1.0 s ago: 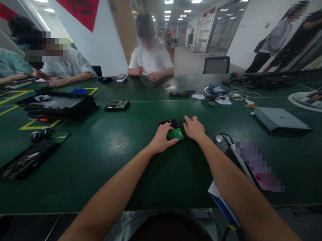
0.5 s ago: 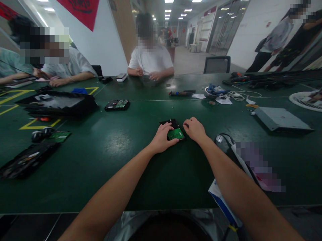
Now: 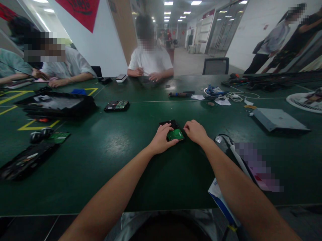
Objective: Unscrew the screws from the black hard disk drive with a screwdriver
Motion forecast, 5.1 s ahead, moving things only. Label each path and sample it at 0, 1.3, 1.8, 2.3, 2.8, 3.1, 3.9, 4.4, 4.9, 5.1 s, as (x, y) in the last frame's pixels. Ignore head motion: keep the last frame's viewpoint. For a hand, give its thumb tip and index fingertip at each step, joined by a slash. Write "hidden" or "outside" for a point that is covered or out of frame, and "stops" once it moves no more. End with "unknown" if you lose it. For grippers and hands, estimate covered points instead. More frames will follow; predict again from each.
left hand: (178, 141)/(175, 130) (167, 126)/(169, 128) (161, 125)/(163, 125) (166, 131)/(166, 131) (166, 131)/(166, 131) (167, 128)/(165, 123) (168, 130)/(164, 127) (176, 150)/(173, 125) (180, 147)/(170, 127) (178, 145)/(172, 126)

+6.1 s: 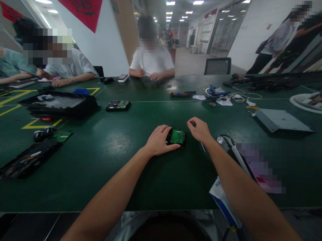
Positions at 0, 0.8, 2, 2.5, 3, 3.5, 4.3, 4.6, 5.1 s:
black hard disk drive with green circuit board: (172, 137) (172, 136) (172, 137) (177, 143) (177, 143) (176, 142) (178, 140) (178, 139) (178, 137)
yellow and black screwdriver: (202, 145) hidden (196, 123) (183, 123) (163, 126) (164, 142) (168, 143) (168, 142) (167, 140)
left hand: (179, 146)/(173, 128) (180, 145)/(171, 127) (176, 140)/(165, 132) (173, 131)/(169, 125) (162, 128)/(163, 124) (169, 158)/(164, 148) (175, 154)/(168, 147) (174, 153)/(167, 145) (174, 150)/(167, 141)
right hand: (189, 122)/(188, 124) (184, 128)/(180, 129) (194, 117)/(197, 113) (183, 119)/(186, 117) (184, 120)/(185, 118) (179, 128)/(179, 127) (181, 128)/(177, 126) (180, 127)/(176, 125) (181, 126)/(178, 123)

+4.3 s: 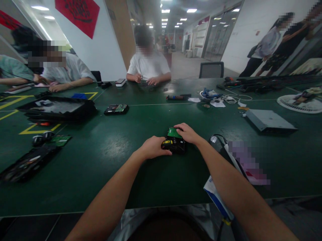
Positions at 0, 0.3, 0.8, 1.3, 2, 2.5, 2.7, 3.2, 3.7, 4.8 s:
yellow and black screwdriver: (165, 143) (164, 142) (163, 140) (162, 137) (159, 107) (162, 112) stops
left hand: (172, 153)/(165, 147) (171, 153)/(164, 145) (171, 150)/(164, 142) (170, 141)/(162, 139) (166, 108)/(164, 106) (166, 113)/(164, 102) (167, 113)/(165, 102) (165, 114)/(164, 102) (166, 114)/(165, 102) (167, 109)/(168, 104)

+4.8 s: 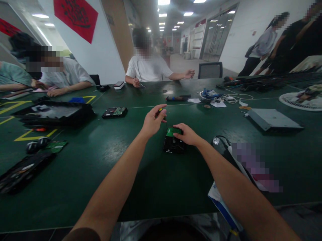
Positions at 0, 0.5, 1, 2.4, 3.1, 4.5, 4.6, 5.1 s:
left hand: (166, 110)/(167, 105) (167, 111)/(168, 105) (166, 110)/(168, 104) (170, 113)/(171, 107) (168, 113)/(169, 106) (170, 110)/(171, 112) stops

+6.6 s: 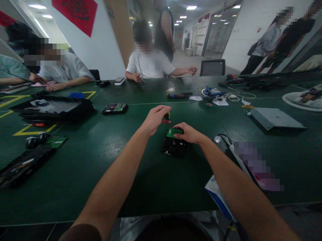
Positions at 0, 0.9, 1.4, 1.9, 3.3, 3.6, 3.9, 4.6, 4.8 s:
left hand: (171, 107)/(172, 110) (167, 108)/(169, 110) (164, 107)/(165, 109) (164, 107)/(165, 108) (165, 108)/(166, 109) (164, 107)/(166, 108) (167, 107)/(169, 109) stops

